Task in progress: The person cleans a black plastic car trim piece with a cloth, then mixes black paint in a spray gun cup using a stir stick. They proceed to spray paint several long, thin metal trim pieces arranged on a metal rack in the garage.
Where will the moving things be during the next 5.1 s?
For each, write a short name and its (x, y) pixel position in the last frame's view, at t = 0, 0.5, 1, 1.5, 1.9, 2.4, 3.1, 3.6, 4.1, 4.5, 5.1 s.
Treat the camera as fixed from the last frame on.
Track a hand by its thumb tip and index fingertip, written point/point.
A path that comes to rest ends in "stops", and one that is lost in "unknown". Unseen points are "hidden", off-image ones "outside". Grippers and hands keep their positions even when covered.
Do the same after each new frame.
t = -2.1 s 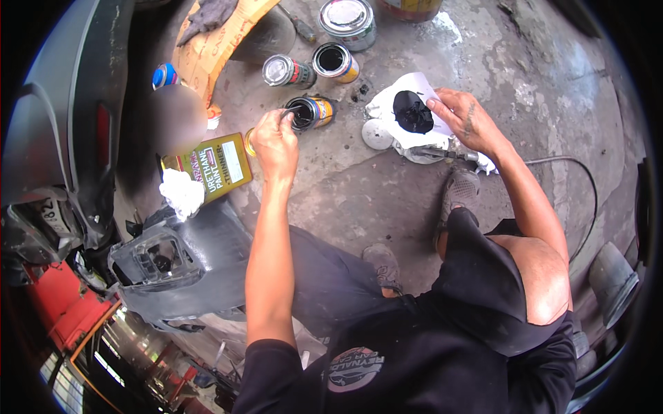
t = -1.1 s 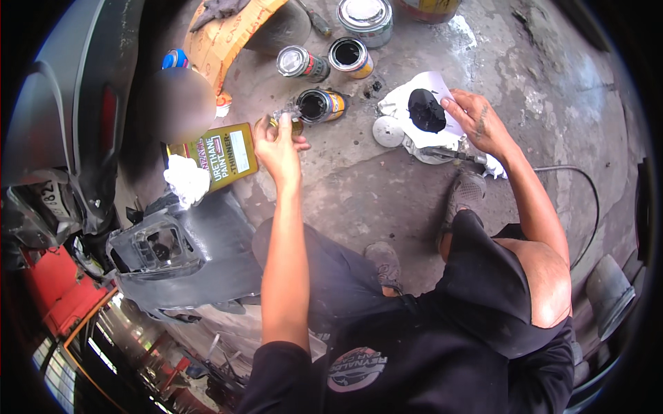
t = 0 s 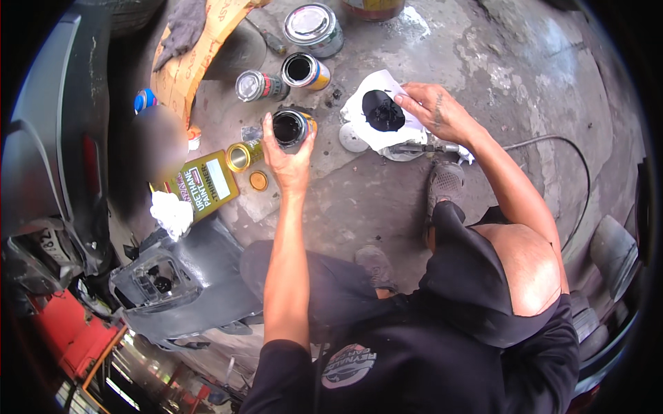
small yellow and blue paint can: (292, 127) (320, 122) (338, 124) (352, 119) (356, 118) (356, 120) (359, 122) (361, 123) (364, 123) (366, 122) (331, 125)
flat metal stir stick: (255, 134) (291, 108) (327, 93) (363, 92) (376, 95) (379, 95) (384, 96) (385, 98) (389, 98) (390, 98) (292, 107)
white paper paint strainer: (382, 108) (378, 112) (377, 117) (377, 120) (377, 121) (378, 121) (380, 122) (380, 122) (380, 122) (381, 122) (379, 116)
left hand: (313, 135)/(266, 115) (330, 144)/(311, 93) (328, 148)/(342, 95) (331, 150)/(365, 95) (336, 138)/(371, 98) (334, 133)/(370, 100) (335, 131)/(372, 102) (336, 129)/(372, 103) (338, 129)/(373, 104) (340, 128)/(373, 105) (340, 150)/(320, 95)
right hand: (397, 97)/(402, 103) (400, 103)/(391, 92) (393, 108)/(385, 94) (390, 106)/(384, 95) (389, 105)/(383, 94) (389, 104)/(383, 95) (391, 102)/(384, 96) (391, 103)/(384, 95) (391, 103)/(383, 96) (391, 103)/(384, 97) (394, 103)/(389, 95)

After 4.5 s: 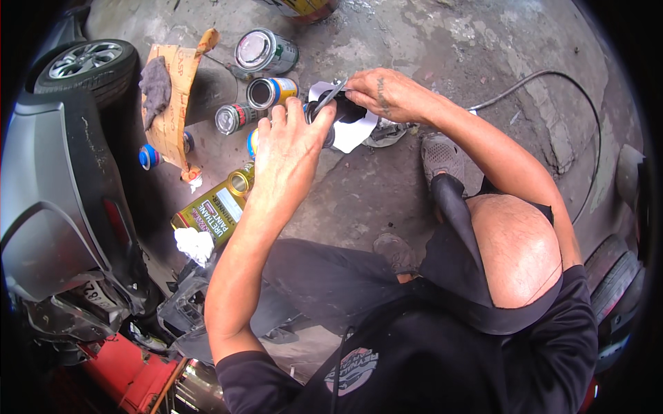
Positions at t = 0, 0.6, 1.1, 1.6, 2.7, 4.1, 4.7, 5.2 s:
small yellow and blue paint can: (313, 127) (283, 141) (257, 149) stops
flat metal stir stick: (328, 97) (247, 136) (227, 166) (238, 170) (238, 170) hidden hidden hidden
white paper paint strainer: (348, 116) (345, 111) (346, 109) (349, 106) (336, 103) (238, 159) stops
metal spray gun with cup: (388, 129) (388, 129) (388, 129) (388, 129) (388, 129) (369, 117) stops
left hand: (304, 136)/(326, 106) (315, 155)/(274, 115) (274, 141)/(236, 143) (325, 178)/(278, 171) (337, 120)/(327, 116) (253, 169)/(235, 171) (239, 201)/(219, 194) (359, 139)/(300, 107)
right hand: (350, 96)/(346, 91) (353, 94)/(350, 87) (355, 93)/(350, 87) (356, 90)/(354, 85) (347, 86)/(353, 88) (353, 77)/(359, 78) (356, 76)/(359, 78) (359, 76)/(358, 76)

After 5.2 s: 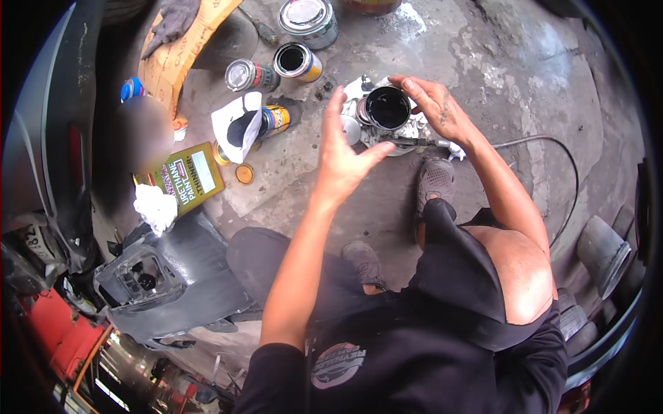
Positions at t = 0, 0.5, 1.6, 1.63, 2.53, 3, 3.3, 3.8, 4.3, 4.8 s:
metal spray gun with cup: (392, 123) (397, 121) (401, 129) (402, 128) hidden hidden hidden hidden hidden outside
round metal spray cup lid: (349, 130) (349, 130) (340, 129) (337, 126) hidden hidden hidden hidden outside outside
dark air hose: (570, 157) (571, 158) (572, 156) (572, 157) hidden hidden hidden hidden outside outside
left hand: (384, 141)/(335, 88) (398, 134)/(355, 71) (354, 140)/(331, 112) (354, 138)/(328, 112) unknown
right hand: (406, 82)/(395, 81) (433, 135)/(414, 114) (434, 159)/(414, 140) (432, 159)/(414, 140) (530, 367)/(527, 358) unknown

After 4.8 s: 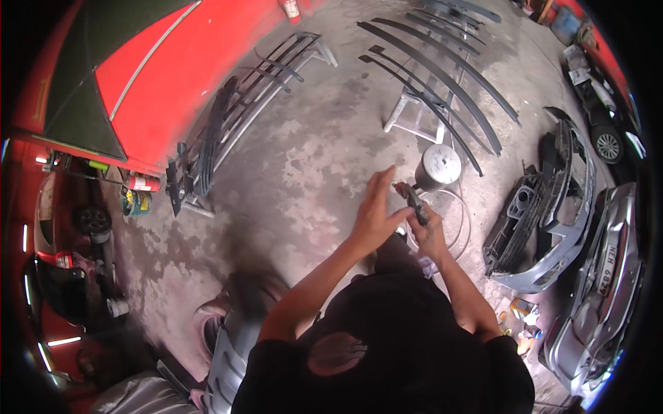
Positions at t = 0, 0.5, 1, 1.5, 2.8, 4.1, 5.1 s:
metal spray gun with cup: (421, 191) (376, 97) (346, 69) (317, 63) (306, 92) (297, 101) (300, 90)
round metal spray cup lid: (441, 164) (388, 73) (362, 49) (333, 52) (322, 94) (311, 101) (316, 87)
dark air hose: (463, 207) (433, 129) (391, 87) (369, 55) (327, 104) (320, 105) (309, 89)
left hand: (408, 212)/(395, 171) (362, 152)/(364, 150) (341, 99)/(346, 104) (272, 97)/(272, 100) (308, 86)/(308, 87) (297, 104)/(295, 104) (294, 77)/(296, 70)
right hand: (410, 217)/(411, 204) (370, 112)/(369, 106) (338, 79)/(341, 78) (307, 69)/(311, 68) (299, 94)/(307, 91) (292, 103)/(297, 100) (293, 91)/(297, 91)

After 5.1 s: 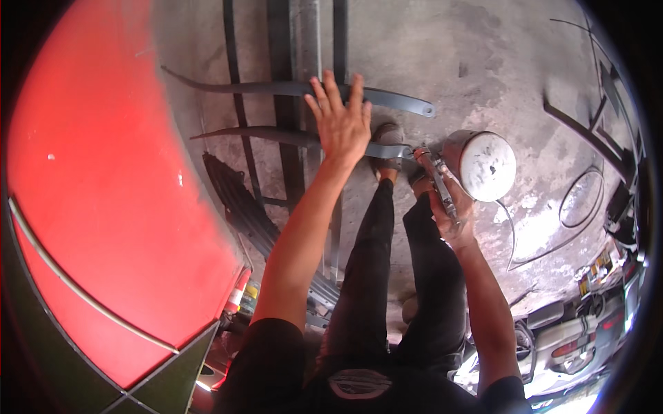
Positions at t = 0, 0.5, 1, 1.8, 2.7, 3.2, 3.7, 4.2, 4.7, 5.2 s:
metal spray gun with cup: (445, 181) (522, 204) (616, 228) (613, 197) hidden hidden hidden hidden (631, 203) hidden
round metal spray cup lid: (488, 167) (558, 210) hidden hidden hidden hidden hidden hidden hidden hidden
dark air hose: (518, 264) (590, 288) (602, 337) hidden hidden hidden hidden hidden hidden hidden
left hand: (361, 101)/(347, 75) (470, 216)/(476, 210) (552, 266)/(550, 262) (402, 222)/(405, 196) (393, 222)/(388, 202) stops
right hand: (433, 196)/(434, 180) (498, 217)/(516, 197) (599, 247)/(609, 226) (601, 215)/(604, 191) unknown

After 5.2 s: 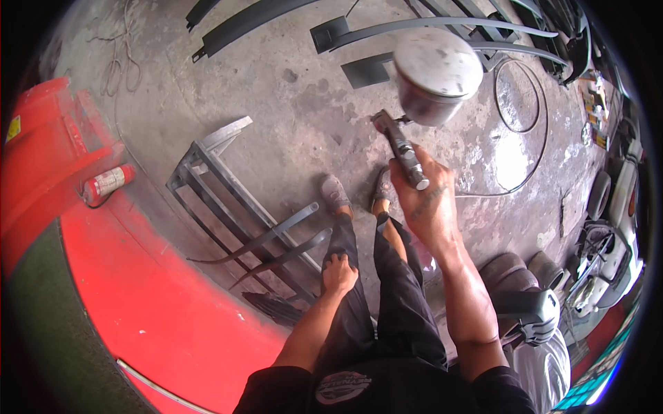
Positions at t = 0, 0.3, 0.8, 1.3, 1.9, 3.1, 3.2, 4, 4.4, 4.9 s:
metal spray gun with cup: (407, 134) (401, 146) (442, 147) (459, 154) (410, 147) (409, 89) (398, 92) (395, 110) (402, 112) (383, 117)
round metal spray cup lid: (438, 63) (433, 75) (493, 90) (504, 101) (450, 80) (460, 22) (446, 20) (441, 44) (453, 49) (425, 49)
dark air hose: (529, 176) (528, 178) (529, 179) (530, 178) (531, 177) (523, 161) stops
right hand: (397, 169)/(403, 144) (392, 182)/(396, 158) (425, 178)/(428, 164) (440, 184)/(445, 174) (399, 176)/(405, 152) (391, 122)/(397, 105) (384, 125)/(390, 108) (380, 141)/(386, 122) (387, 144)/(392, 129) (373, 146)/(377, 129)

